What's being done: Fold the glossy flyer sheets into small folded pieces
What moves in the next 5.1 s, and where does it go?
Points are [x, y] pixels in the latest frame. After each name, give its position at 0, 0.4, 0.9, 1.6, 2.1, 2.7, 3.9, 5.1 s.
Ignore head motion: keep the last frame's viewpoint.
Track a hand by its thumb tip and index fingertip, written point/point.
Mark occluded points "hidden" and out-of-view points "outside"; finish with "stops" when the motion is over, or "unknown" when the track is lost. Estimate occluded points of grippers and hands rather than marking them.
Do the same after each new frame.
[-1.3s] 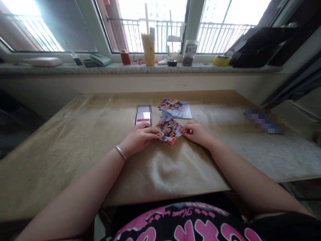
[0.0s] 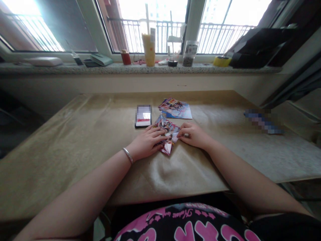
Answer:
left hand: [163, 146]/[169, 137] [164, 148]/[171, 141] [166, 147]/[171, 140] [169, 147]/[171, 138] [168, 146]/[171, 137] [169, 146]/[172, 137] [171, 150]/[172, 137] [173, 150]/[172, 137]
right hand: [180, 137]/[178, 138] [176, 135]/[175, 136] [178, 131]/[175, 131] [176, 130]/[175, 130] [177, 129]/[175, 128] [181, 130]/[180, 131] [174, 133]/[174, 127] [178, 135]/[175, 135]

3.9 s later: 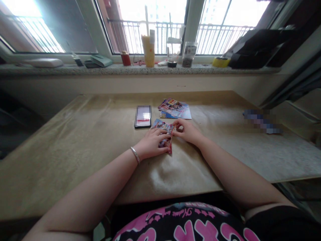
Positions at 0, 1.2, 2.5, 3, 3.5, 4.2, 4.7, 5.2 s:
left hand: [170, 150]/[171, 137] [172, 150]/[171, 137] [171, 148]/[170, 134] [170, 146]/[169, 130] [170, 146]/[170, 132] [170, 141]/[167, 123] [173, 160]/[171, 124] [172, 160]/[170, 123]
right hand: [173, 133]/[174, 127] [177, 135]/[174, 135] [176, 126]/[174, 126] [177, 125]/[175, 125] [175, 127]/[175, 124] [173, 127]/[179, 124] [173, 127]/[175, 125] [172, 130]/[176, 122]

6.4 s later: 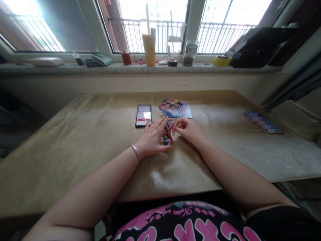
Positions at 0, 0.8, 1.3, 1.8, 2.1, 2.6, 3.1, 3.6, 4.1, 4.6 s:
folded glossy flyer: [168, 133] [167, 133] [163, 136] [164, 132] [164, 131] [163, 132] [164, 132] [163, 135] stops
left hand: [171, 148]/[169, 118] [171, 140]/[164, 115] [171, 137]/[161, 115] [173, 142]/[164, 116] [168, 140]/[161, 114] [170, 143]/[161, 111] [168, 138]/[161, 113] [167, 135]/[166, 127] [167, 129]/[165, 128] [166, 129]/[165, 129]
right hand: [173, 128]/[175, 126] [175, 126]/[174, 127] [172, 136]/[168, 134] [172, 133]/[170, 133] [172, 128]/[170, 129] [172, 128]/[170, 127] [171, 128]/[172, 123] [170, 129]/[169, 128] [169, 131]/[168, 132] [170, 130]/[167, 130]

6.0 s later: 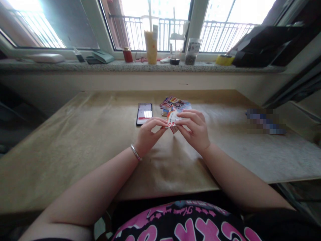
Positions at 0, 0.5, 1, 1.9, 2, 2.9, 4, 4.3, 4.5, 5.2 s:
folded glossy flyer: [173, 122] [174, 126] [173, 125] [173, 125] [173, 125] [169, 124] [169, 125] [169, 125] [169, 126] [171, 129]
left hand: [168, 128]/[167, 127] [168, 128]/[167, 128] [166, 128]/[165, 128] [167, 127]/[167, 128] [167, 127]/[166, 127] [169, 129]/[167, 131] [167, 128]/[165, 131] stops
right hand: [177, 125]/[176, 125] [175, 130]/[172, 129] [176, 127]/[176, 129] [174, 126]/[172, 128] [175, 126]/[173, 126] [171, 129]/[170, 130] [171, 126]/[170, 128] [172, 127]/[171, 128] [173, 127]/[171, 129] [176, 124]/[174, 125]

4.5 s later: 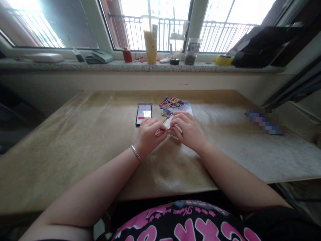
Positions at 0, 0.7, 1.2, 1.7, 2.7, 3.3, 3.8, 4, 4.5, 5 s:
left hand: [167, 129]/[164, 132] [166, 129]/[162, 133] [166, 129]/[164, 132] [162, 126]/[161, 129] [162, 123]/[164, 119] [160, 126]/[157, 124] [160, 131]/[164, 120] [160, 133]/[167, 124] [158, 126]/[162, 124] [161, 131]/[157, 133]
right hand: [172, 127]/[170, 129] [176, 124]/[174, 125] [174, 125]/[173, 127] [174, 127]/[176, 124] [174, 128]/[174, 128] [175, 129]/[175, 129] [177, 129]/[176, 126] [177, 129]/[176, 125] [178, 136]/[177, 137] [178, 139]/[177, 137]

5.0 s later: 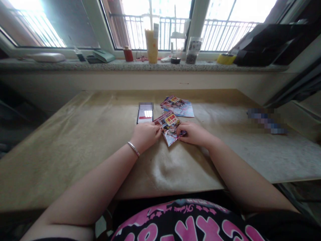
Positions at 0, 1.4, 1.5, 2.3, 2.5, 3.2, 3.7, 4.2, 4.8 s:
left hand: [162, 130]/[158, 132] [169, 142]/[175, 139] [170, 142]/[175, 139] [170, 146]/[176, 140] [170, 146]/[176, 140] [170, 145]/[177, 140] [170, 146]/[178, 140] [170, 146]/[176, 139] [172, 154]/[173, 119]
right hand: [179, 138]/[178, 136] [177, 130]/[177, 131] [178, 129]/[179, 130] [179, 126]/[178, 127] [178, 125]/[179, 127] [179, 125]/[177, 124] [180, 122]/[179, 122] [177, 129]/[177, 125] [176, 127]/[178, 126]

